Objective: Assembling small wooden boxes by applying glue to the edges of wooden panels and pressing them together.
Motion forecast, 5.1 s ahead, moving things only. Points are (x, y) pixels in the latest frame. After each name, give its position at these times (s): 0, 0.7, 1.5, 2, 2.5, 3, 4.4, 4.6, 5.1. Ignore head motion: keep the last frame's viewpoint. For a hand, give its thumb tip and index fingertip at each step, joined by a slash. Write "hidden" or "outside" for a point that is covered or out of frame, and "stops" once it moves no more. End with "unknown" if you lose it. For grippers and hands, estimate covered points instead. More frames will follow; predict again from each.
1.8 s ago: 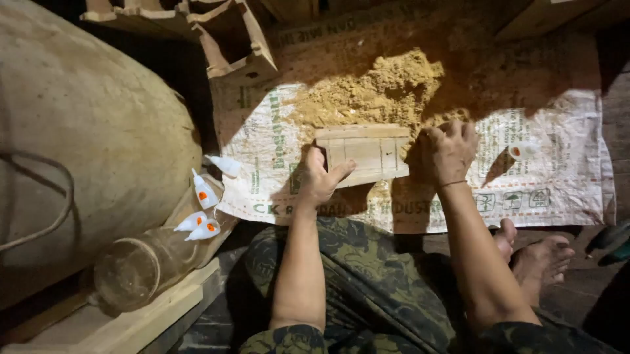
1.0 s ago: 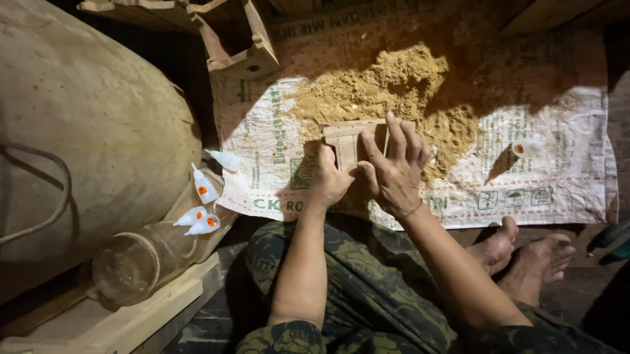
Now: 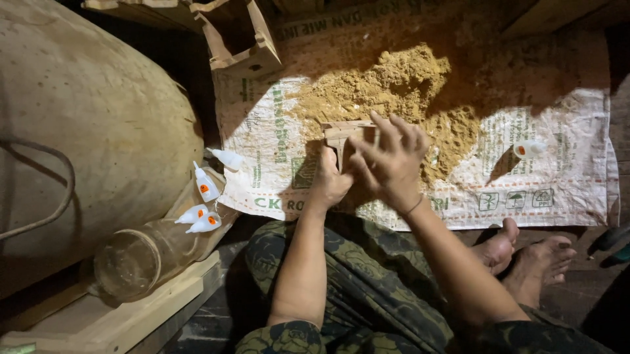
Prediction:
small wooden box: (362, 144) (369, 150) (363, 148) (375, 147) (372, 147) (373, 147) (356, 150) (366, 148) (371, 148)
left hand: (362, 167)/(345, 138) (358, 177)/(345, 148) (352, 177)/(344, 163) (357, 176)/(343, 148) (362, 174)/(344, 151) (360, 176)/(342, 149) (344, 174)/(347, 139) (351, 178)/(342, 163) (361, 178)/(341, 157)
right hand: (358, 153)/(357, 135) (421, 106)/(420, 105) (370, 138)/(376, 136) (440, 106)/(437, 101) (427, 102)/(427, 105) (418, 102)/(416, 101) (341, 132)/(340, 121) (363, 107)/(362, 101) (436, 123)/(441, 125)

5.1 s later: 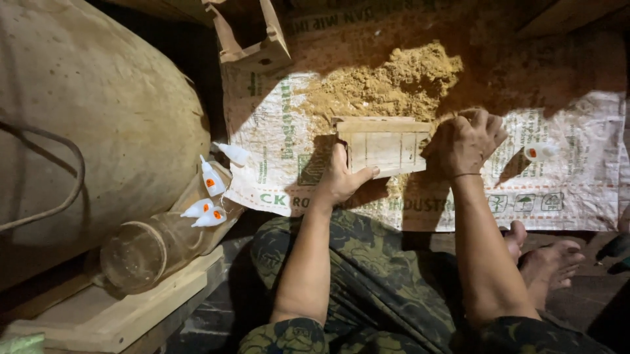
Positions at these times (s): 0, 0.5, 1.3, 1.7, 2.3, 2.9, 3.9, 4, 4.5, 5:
left hand: (370, 176)/(351, 155) (370, 179)/(357, 161) (374, 175)/(355, 148) (377, 175)/(355, 144) (364, 159)/(359, 143) (366, 168)/(356, 148) (385, 171)/(362, 154) (385, 171)/(362, 152) (367, 172)/(349, 152) (368, 172)/(351, 151)
right hand: (447, 124)/(453, 126) (378, 123)/(384, 118) (457, 119)/(458, 116) (447, 113)/(448, 119) (344, 163)/(342, 132) (350, 157)/(344, 140) (426, 102)/(425, 94) (395, 125)/(409, 98) (404, 128)/(412, 116) (436, 127)/(439, 129)

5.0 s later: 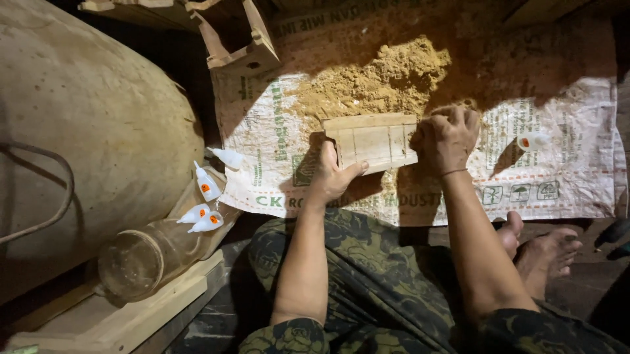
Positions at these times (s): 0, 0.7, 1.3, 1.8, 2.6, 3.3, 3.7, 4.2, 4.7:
right hand: (426, 121)/(429, 123) (412, 118)/(421, 99) (408, 116)/(414, 105) (430, 119)/(431, 120) (392, 117)/(400, 96) (427, 107)/(430, 108) (389, 111)/(391, 109) (375, 112)/(381, 104) (431, 116)/(432, 114)

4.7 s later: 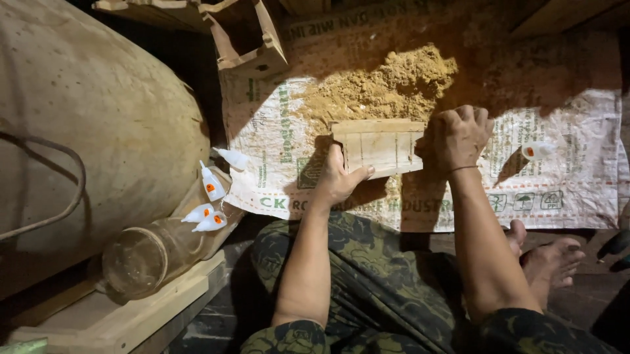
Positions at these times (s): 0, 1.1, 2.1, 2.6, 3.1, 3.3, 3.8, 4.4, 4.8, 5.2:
small wooden box: (378, 148) (379, 149) (368, 149) (366, 148) (369, 147) (365, 148) (368, 151) (387, 159) (409, 176) (408, 183)
small white glue bottle: (537, 150) (537, 150) (537, 150) (537, 150) (537, 150) (537, 150) (537, 150) (537, 150) (543, 148) (482, 156)
left hand: (366, 174)/(346, 149) (373, 175)/(355, 155) (361, 154)/(358, 150) (351, 133)/(362, 133) (370, 161)/(365, 162) (376, 176)/(370, 160) (360, 173)/(353, 147) (381, 176)/(360, 156) (401, 193)/(383, 180) (371, 179)/(381, 189)
right hand: (438, 121)/(439, 119) (446, 104)/(444, 106) (338, 161)/(338, 135) (339, 164)/(337, 144) (343, 162)/(339, 148) (349, 153)/(347, 127) (345, 123)/(344, 115) (547, 173)/(569, 145) (540, 150)/(549, 137) (474, 159)/(474, 154)

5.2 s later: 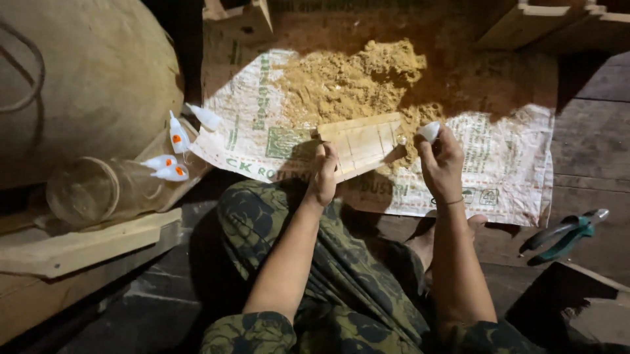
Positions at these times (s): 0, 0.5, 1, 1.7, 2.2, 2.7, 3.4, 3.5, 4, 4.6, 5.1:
small white glue bottle: (429, 133) (373, 146) (347, 146) (341, 147) (339, 146) (349, 145) (363, 142) (367, 142) (377, 139) (392, 138) (402, 136)
left hand: (330, 133)/(339, 151) (315, 141)/(332, 158) (318, 128)/(354, 146) (318, 136)/(346, 139) (319, 135)/(341, 132) (323, 133)/(340, 123) (329, 148)/(339, 137) (326, 150)/(337, 139) (325, 148)/(333, 138) stops
right hand: (423, 136)/(424, 132) (367, 150)/(374, 137) (351, 150)/(351, 140) (345, 148)/(344, 142) (343, 148)/(341, 142) (355, 148)/(351, 142) (368, 147)/(367, 139) (371, 147)/(370, 139) (380, 142)/(381, 135) (393, 140)/(394, 134) (402, 138)/(404, 134)

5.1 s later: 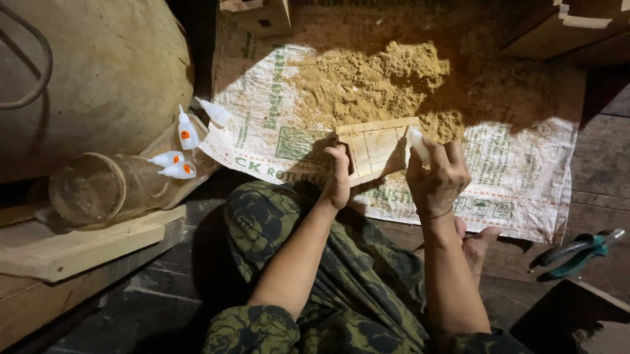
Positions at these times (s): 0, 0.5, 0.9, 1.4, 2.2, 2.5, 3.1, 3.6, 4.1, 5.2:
small wooden box: (377, 149) (377, 150) (376, 150) (375, 148) (345, 111) (361, 122) (364, 140) (365, 140) (363, 141) (288, 124)
small white glue bottle: (419, 146) (414, 147) (424, 145) (448, 142) (467, 150) (470, 155) (439, 138) (431, 138) (431, 140) hidden
left hand: (335, 151)/(343, 137) (336, 153)/(339, 138) (335, 150)/(342, 133) (338, 153)/(340, 139) (357, 139)/(331, 132) (348, 152)/(331, 139) (346, 161)/(332, 138) (351, 163)/(332, 137) (351, 163)/(329, 134) (285, 137)/(260, 128)
right hand: (418, 147)/(421, 143) (414, 149)/(418, 144) (423, 145)/(426, 141) (444, 144)/(452, 141) (459, 155)/(475, 150) (467, 163)/(479, 153) (443, 145)/(449, 133) (439, 143)/(441, 137) (440, 141)/(441, 139) (455, 152)/(504, 152)

